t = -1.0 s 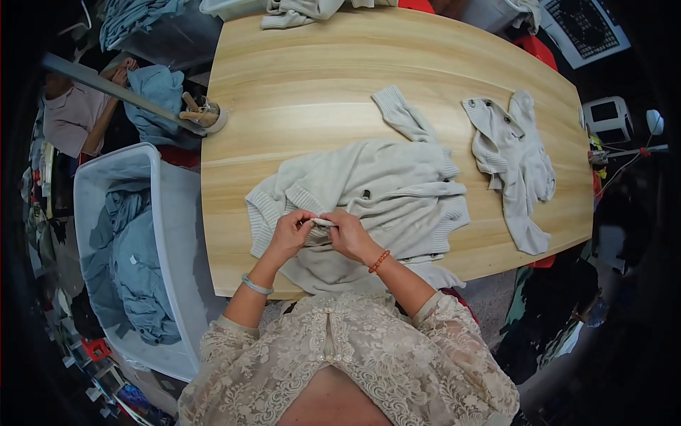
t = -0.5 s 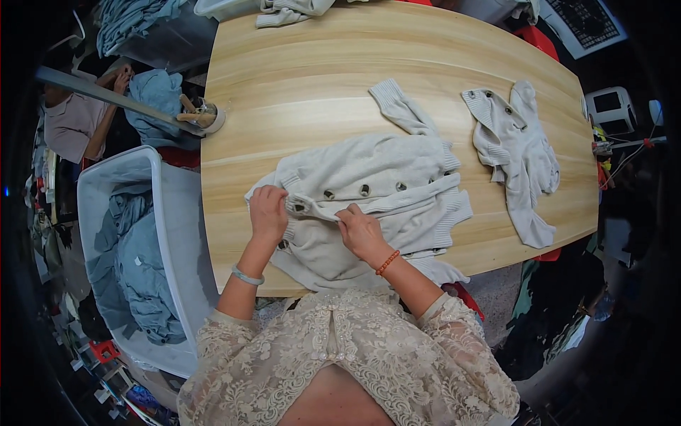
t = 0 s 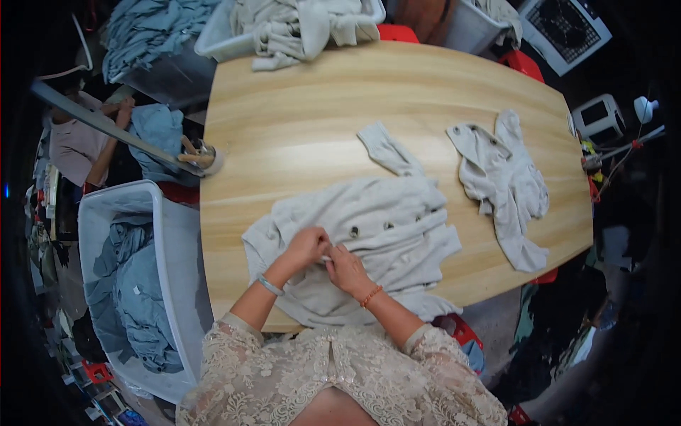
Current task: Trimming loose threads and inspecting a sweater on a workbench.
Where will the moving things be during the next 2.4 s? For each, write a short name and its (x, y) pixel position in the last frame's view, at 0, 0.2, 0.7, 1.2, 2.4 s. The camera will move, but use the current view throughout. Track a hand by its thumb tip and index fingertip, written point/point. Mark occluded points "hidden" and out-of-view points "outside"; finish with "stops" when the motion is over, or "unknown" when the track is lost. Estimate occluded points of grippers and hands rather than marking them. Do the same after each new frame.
left hand: (324, 243)/(323, 242) (330, 246)/(329, 247) (318, 256)/(324, 251) (312, 249)/(313, 246) (367, 254)/(368, 245)
right hand: (329, 263)/(329, 254) (333, 260)/(336, 248) (336, 260)/(330, 253) (346, 263)/(347, 261) (373, 251)/(370, 239)

